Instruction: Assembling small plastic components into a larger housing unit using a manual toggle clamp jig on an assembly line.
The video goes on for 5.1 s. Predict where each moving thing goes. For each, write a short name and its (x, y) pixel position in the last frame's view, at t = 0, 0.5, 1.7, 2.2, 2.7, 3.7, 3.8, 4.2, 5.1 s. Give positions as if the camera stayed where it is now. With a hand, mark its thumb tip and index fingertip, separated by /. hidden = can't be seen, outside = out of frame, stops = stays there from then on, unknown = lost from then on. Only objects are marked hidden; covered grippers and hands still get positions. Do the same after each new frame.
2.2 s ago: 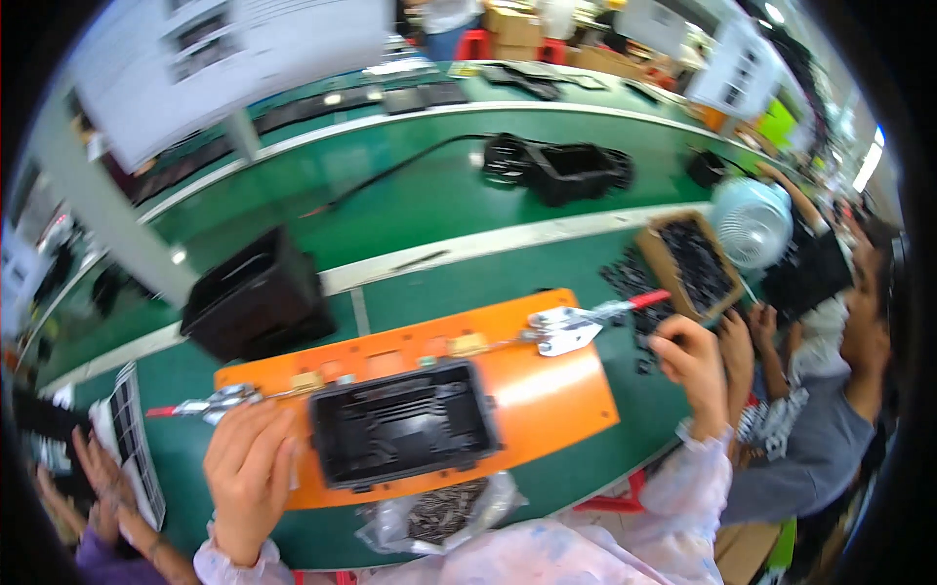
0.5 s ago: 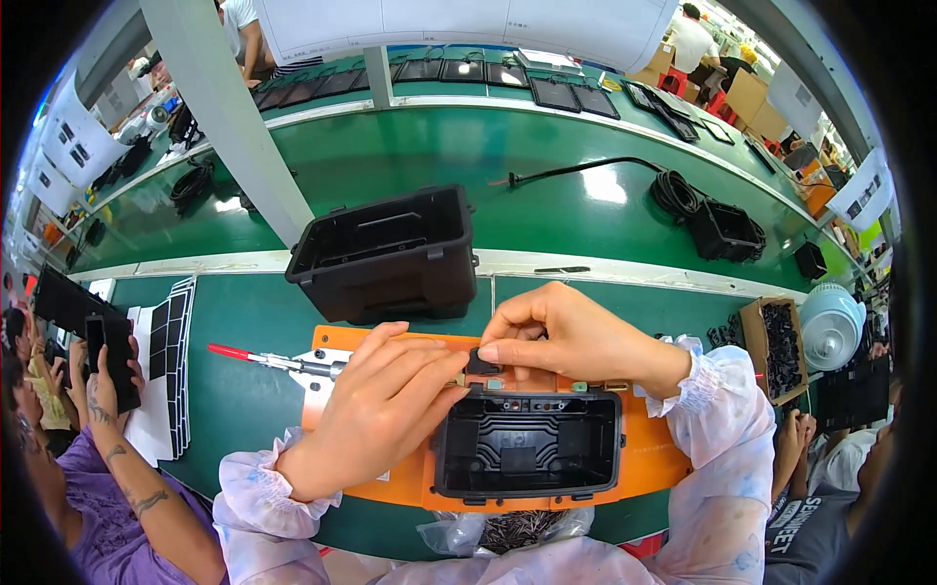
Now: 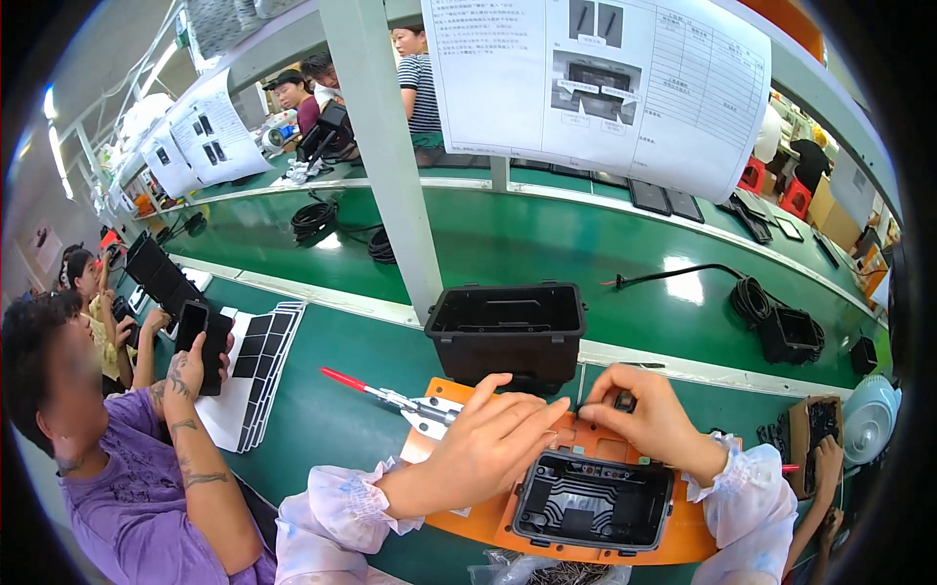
small black plastic latch clip: (624, 401) (616, 431) (608, 430) (606, 424) (622, 412) (689, 403) (689, 410) (692, 407) (685, 428)
left hand: (550, 444)/(564, 411) (539, 453)/(551, 430) (536, 480)/(548, 451) (539, 483)/(554, 449) (548, 471)/(563, 449) (559, 464)/(558, 453) (559, 465)/(556, 454) (555, 466)/(560, 447) (559, 469)/(565, 450)
right hand: (585, 416)/(593, 408) (577, 436)/(579, 426) (568, 430)/(576, 430) (567, 437)/(569, 419) (586, 419)/(581, 409) (687, 405)/(679, 391) (688, 407)/(681, 395) (694, 411)/(685, 397) (687, 432)/(681, 411)

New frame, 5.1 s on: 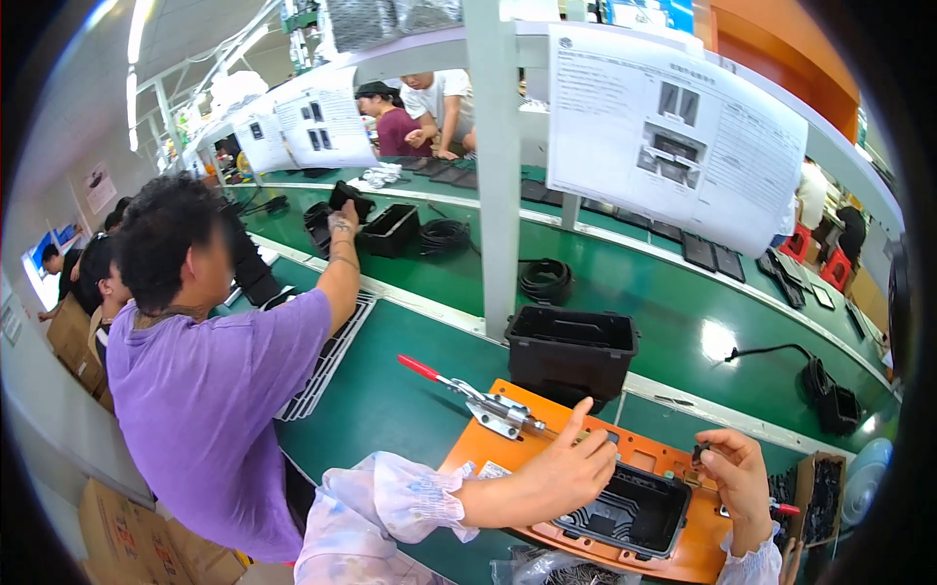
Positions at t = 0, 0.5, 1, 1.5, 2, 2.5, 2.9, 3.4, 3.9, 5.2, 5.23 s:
small black plastic latch clip: (701, 453) (693, 447) (695, 426) (676, 461) (678, 461) hidden hidden hidden hidden (675, 460) (675, 460)
left hand: (589, 476)/(597, 460) (584, 481)/(597, 453) (581, 480)/(594, 451) (577, 481)/(592, 451) (608, 486)/(629, 456) (657, 496)/(665, 483) (665, 490)/(667, 479) (667, 483)/(672, 473) (661, 491)/(668, 478) (633, 489)/(665, 471) (633, 489)/(665, 471)
right hand: (703, 457)/(700, 439) (688, 452)/(685, 435) (689, 430)/(690, 421) (672, 457)/(673, 454) (672, 464)/(678, 463) (706, 458)/(707, 453) (735, 459)/(737, 451) unknown

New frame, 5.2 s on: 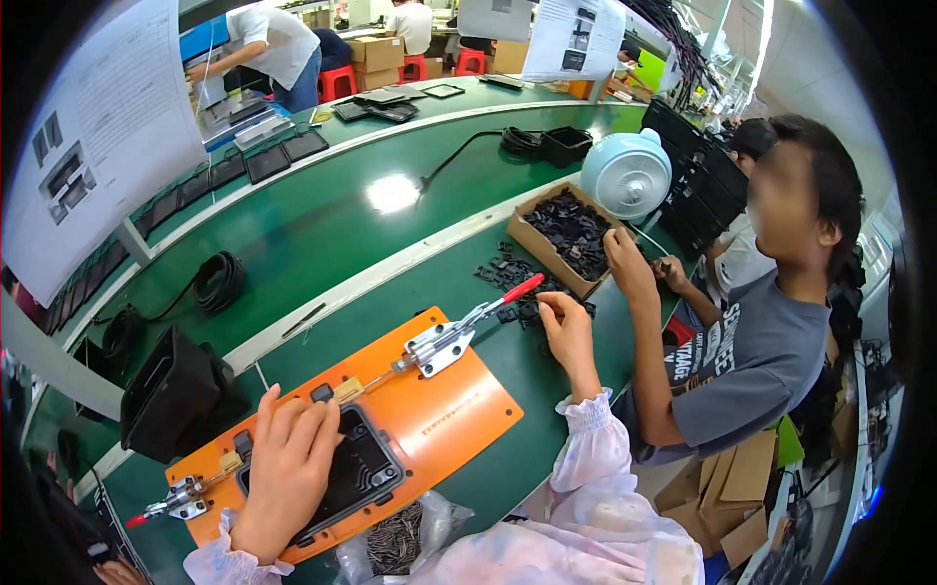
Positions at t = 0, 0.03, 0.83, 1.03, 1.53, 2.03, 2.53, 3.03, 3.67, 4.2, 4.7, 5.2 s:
black plastic housing box: (67, 415) (67, 415) (67, 415) (67, 415) (67, 415) (67, 415) (67, 415) (67, 415) (67, 415) (67, 415) (67, 415) (121, 322)
left hand: (332, 444)/(333, 406) (332, 444)/(333, 407) (342, 437)/(345, 400) (351, 430)/(353, 393) (353, 424)/(351, 391) (354, 424)/(351, 390) (364, 410)/(357, 386) (335, 427)/(323, 389) (199, 420)/(190, 393) (132, 369)/(132, 356) (164, 324)/(151, 334) (154, 341)/(141, 351)
right hand: (543, 306)/(541, 299) (544, 306)/(540, 299) (487, 423)/(486, 423) (437, 553)/(402, 550) (426, 552)/(416, 545) (410, 548)/(409, 546) (407, 517)/(416, 531) (412, 513)/(386, 501) (247, 453)/(244, 443) (291, 407)/(286, 408) (401, 406)/(371, 378) (412, 415)/(387, 406)

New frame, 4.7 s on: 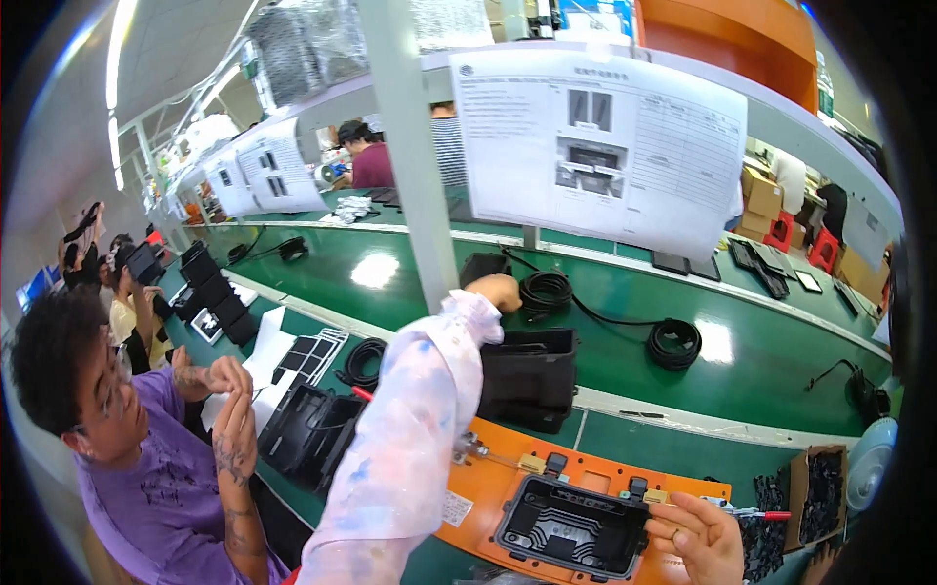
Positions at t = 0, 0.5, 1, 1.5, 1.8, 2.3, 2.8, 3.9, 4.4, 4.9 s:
black plastic housing box: (483, 271) (492, 273) (510, 283) (679, 338) (690, 414) (666, 431) stops
red-handled toggle clamp lever: (766, 515) (766, 515) (766, 515) (766, 515) (766, 515) (766, 515) (766, 515) (763, 513) (773, 512) (779, 500)
small metal pin: hidden (652, 520) (641, 557) (648, 561) (653, 563) (668, 504) hidden hidden hidden hidden
left hand: (520, 306)/(498, 301) (494, 306)/(473, 300) (499, 282)/(487, 271) (626, 358)/(620, 344) (646, 429)/(641, 420) (615, 451)/(628, 436) (584, 453)/(592, 426) (602, 528)/(631, 490) (605, 535)/(633, 502) (600, 527)/(636, 504)
right hand: (676, 529)/(666, 494) (664, 538)/(654, 519) (659, 560)/(645, 549) (658, 576)/(652, 560) (660, 582)/(660, 561) (668, 526)/(670, 508) (646, 505)/(641, 489) (798, 499)/(797, 489) (818, 488)/(820, 475) (827, 461)/(822, 451)

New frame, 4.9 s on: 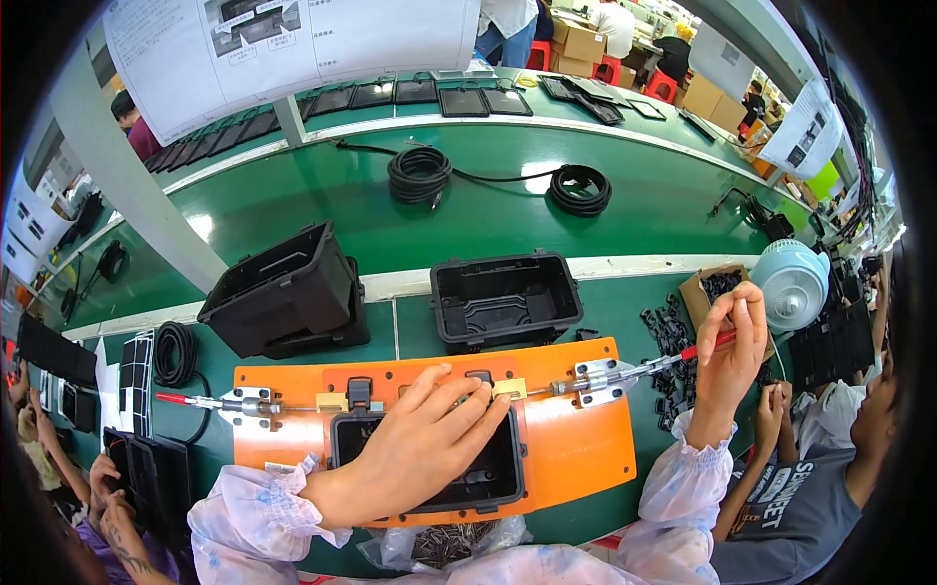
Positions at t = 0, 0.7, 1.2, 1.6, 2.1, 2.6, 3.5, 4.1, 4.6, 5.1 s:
red-handled toggle clamp lever: (691, 351) (640, 367) (585, 381) stops
red-handled toggle clamp lever: (183, 399) (183, 399) (183, 399) (183, 399) (183, 399) (183, 399) (172, 389) (277, 408) (285, 408) (276, 407)
left hand: (471, 439)/(499, 402) (473, 443)/(487, 407) (226, 385)/(185, 340) (228, 411)/(195, 379) (359, 448)/(353, 412) (367, 439)/(362, 411) (127, 390)/(137, 364) (291, 413)/(274, 390) (300, 415)/(274, 386) (279, 406)/(267, 388)
right hand: (743, 300)/(733, 289) (597, 342)/(583, 337) (475, 410)/(429, 381) (424, 413)/(377, 387) (427, 420)/(378, 393) (433, 425)/(386, 401) (433, 431)/(381, 404) (430, 433)/(379, 405) (430, 429)/(378, 402) (419, 429)/(368, 398)

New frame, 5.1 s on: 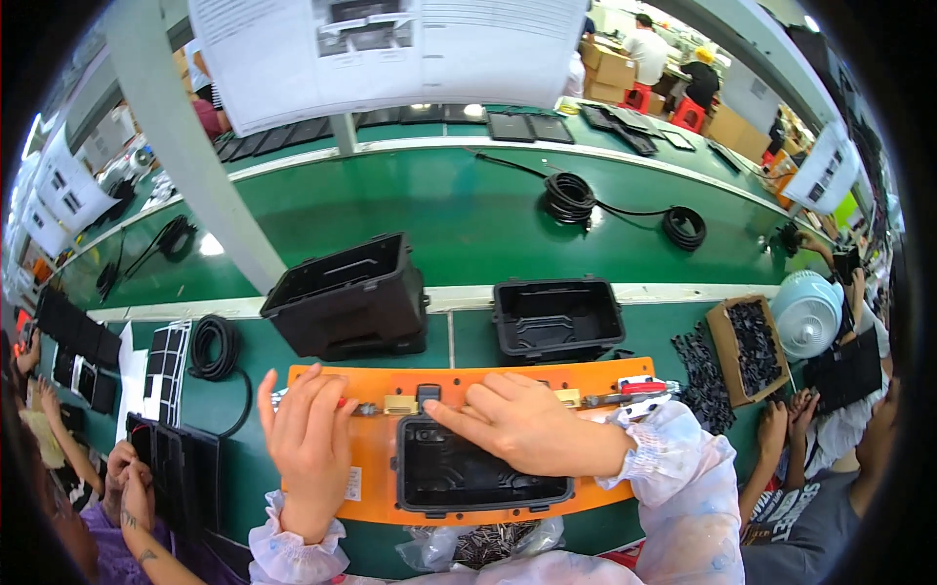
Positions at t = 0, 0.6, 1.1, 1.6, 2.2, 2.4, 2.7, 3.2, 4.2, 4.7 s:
red-handled toggle clamp lever: (640, 388) (701, 366) (707, 378) stops
red-handled toggle clamp lever: (340, 402) (213, 374) (232, 386) stops
left hand: (344, 401)/(336, 383) (175, 347)/(172, 321) (208, 356)/(204, 337) (414, 442)/(414, 427) (469, 471)/(443, 432) (448, 463)/(449, 425) (440, 463)/(447, 428) (433, 440)/(407, 387) (468, 385)/(458, 366) (533, 377)/(535, 367)
right hand: (480, 430)/(437, 398) (740, 304)/(729, 276) (657, 405)/(654, 380) (513, 505)/(492, 479) (527, 485)/(500, 476) (532, 482)/(501, 477) (538, 486)/(502, 482) (518, 509)/(492, 487) (506, 508)/(487, 487) (499, 509)/(481, 489)

